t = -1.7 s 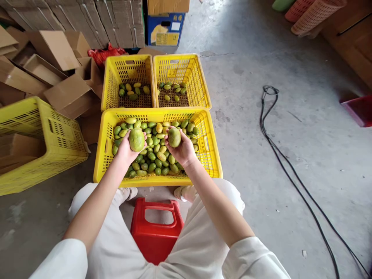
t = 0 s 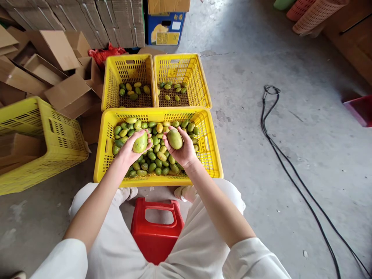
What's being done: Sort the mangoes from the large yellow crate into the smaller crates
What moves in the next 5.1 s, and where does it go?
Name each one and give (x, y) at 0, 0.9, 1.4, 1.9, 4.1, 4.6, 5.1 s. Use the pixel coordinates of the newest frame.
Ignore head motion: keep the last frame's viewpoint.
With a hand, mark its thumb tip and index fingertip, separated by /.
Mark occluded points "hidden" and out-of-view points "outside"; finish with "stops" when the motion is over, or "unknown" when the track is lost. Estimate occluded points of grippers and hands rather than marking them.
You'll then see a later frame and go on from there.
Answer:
round green mango: (140, 143) (139, 138) (143, 155) (136, 112) (141, 93) stops
small olive-green mango: (174, 139) (176, 135) (169, 155) hidden hidden hidden hidden
left hand: (146, 129)/(144, 130) (138, 127)/(143, 129) (145, 148)/(143, 147) (134, 107)/(132, 106) (149, 156)/(147, 157) (132, 150)/(132, 146) (135, 147)/(131, 142)
right hand: (173, 127)/(171, 127) (176, 128)/(176, 127) (168, 150)/(172, 151) unknown

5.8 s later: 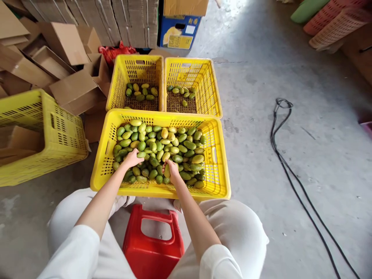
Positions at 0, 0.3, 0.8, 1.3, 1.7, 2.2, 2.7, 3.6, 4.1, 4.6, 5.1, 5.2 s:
bright green oblong mango: hidden (149, 147) (143, 152) (145, 157) (143, 158) (144, 155) (144, 152) (144, 150) (147, 148) (148, 145) (149, 141) (150, 140)
pale yellow-green mango: (167, 170) (172, 157) (180, 153) (174, 155) (172, 158) (173, 154) (172, 155) (174, 154) (172, 152) (171, 150) (174, 148) (176, 149)
right hand: (162, 157)/(166, 162) (170, 140)/(173, 148) (177, 139)/(175, 138) (173, 142)/(172, 146) (170, 145)/(168, 149) (168, 139)/(170, 144) (169, 140)/(168, 144) (169, 136)/(171, 145) (167, 137)/(168, 144) (171, 136)/(171, 141) (175, 138)/(177, 137) (177, 140)/(177, 136)

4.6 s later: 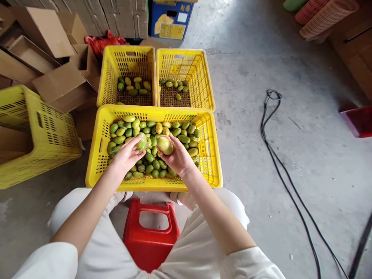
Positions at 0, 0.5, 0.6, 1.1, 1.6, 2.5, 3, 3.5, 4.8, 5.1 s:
bright green oblong mango: (141, 142) (142, 137) (143, 136) (140, 142) (141, 140) (140, 148) stops
pale yellow-green mango: (164, 145) (167, 144) (169, 144) (173, 144) (171, 141) (175, 138) (176, 143) (173, 147) (176, 143) (175, 143)
left hand: (144, 136)/(141, 137) (143, 135)/(138, 134) (143, 134)/(137, 134) (139, 138)/(145, 136) (143, 133)/(138, 134) (152, 137)/(144, 139) (147, 135)/(149, 137) (151, 136)/(142, 142) (133, 133)/(142, 140) (135, 135)/(142, 140)
right hand: (164, 131)/(164, 136) (167, 133)/(170, 132) (170, 135)/(170, 131) (171, 133)/(171, 134) (172, 131)/(173, 130) (176, 124)/(175, 134) (177, 127)/(170, 133) (166, 133)/(170, 136) (176, 137)/(172, 136) (176, 138)/(172, 136)

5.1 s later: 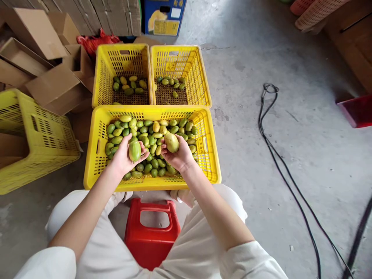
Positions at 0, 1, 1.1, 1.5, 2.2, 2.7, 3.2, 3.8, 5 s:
bright green oblong mango: (135, 150) (134, 152) (135, 151) (134, 149) (135, 148) (138, 145) (137, 144) (134, 136) (120, 158)
pale yellow-green mango: (171, 142) (172, 138) (171, 137) (166, 140) (166, 136) (161, 141) (164, 141) (165, 138) (173, 154)
left hand: (131, 136)/(137, 140) (141, 137)/(141, 141) (141, 135)/(140, 142) (132, 135)/(138, 139) (142, 130)/(139, 140) (133, 134)/(141, 136) (137, 134)/(141, 131) (133, 129)/(137, 129) (119, 148)/(121, 147)
right hand: (172, 136)/(167, 135) (174, 125)/(168, 131) (174, 125)/(166, 129) (167, 130)/(161, 131) (164, 129)/(162, 131) (161, 125)/(156, 128) (165, 129)/(161, 129) (166, 128)/(161, 127) (171, 143)/(173, 145)

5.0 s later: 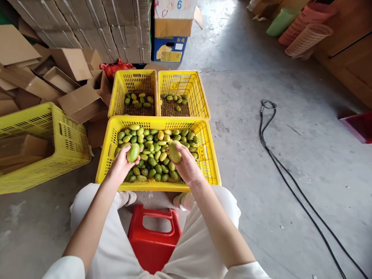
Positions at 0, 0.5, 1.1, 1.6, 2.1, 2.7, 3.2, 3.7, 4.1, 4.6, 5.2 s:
bright green oblong mango: (133, 153) (141, 148) (135, 151) (139, 151) (138, 148) (141, 152) (140, 149) (136, 149) (134, 151) (138, 153) (139, 152)
left hand: (134, 145)/(134, 145) (141, 142)/(134, 146) (134, 143)/(136, 144) (146, 153)/(141, 145) (135, 138)/(138, 139) (139, 144)/(142, 146) (141, 144)/(139, 145) (134, 145)/(134, 144) (133, 141)/(137, 147) (138, 138)/(143, 146) (135, 145)/(140, 143)
right hand: (173, 142)/(175, 145) (174, 138)/(172, 145) (175, 144)/(175, 144) (167, 146)/(172, 147) (168, 141)/(171, 145) (172, 144)/(170, 146) (167, 143)/(170, 145) (172, 143)/(171, 145) (167, 142)/(169, 145) (172, 139)/(167, 145) (173, 135)/(172, 146)

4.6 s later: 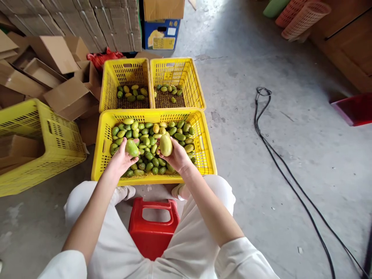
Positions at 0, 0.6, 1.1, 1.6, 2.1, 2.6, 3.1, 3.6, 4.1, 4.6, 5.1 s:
bright green oblong mango: (132, 148) (132, 147) (129, 147) (130, 147) (130, 147) (131, 151) (129, 151) (132, 148) (123, 142) (123, 148) (126, 147)
left hand: (130, 133)/(137, 140) (127, 140)/(133, 138) (129, 142)/(128, 138) (130, 141)/(132, 141) (131, 137)/(131, 140) (131, 141)/(133, 143) (128, 139)/(135, 141) (132, 140)/(130, 140) (117, 130)/(118, 134) (117, 139)/(126, 133) (126, 140)/(128, 139)
right hand: (166, 131)/(161, 138) (167, 127)/(166, 139) (165, 131)/(168, 136) (169, 136)/(171, 137) (168, 137)/(164, 139) (163, 135)/(167, 138) (166, 131)/(164, 142) (159, 133)/(164, 137) (173, 121)/(168, 135) (169, 127)/(167, 135) (164, 131)/(166, 135)

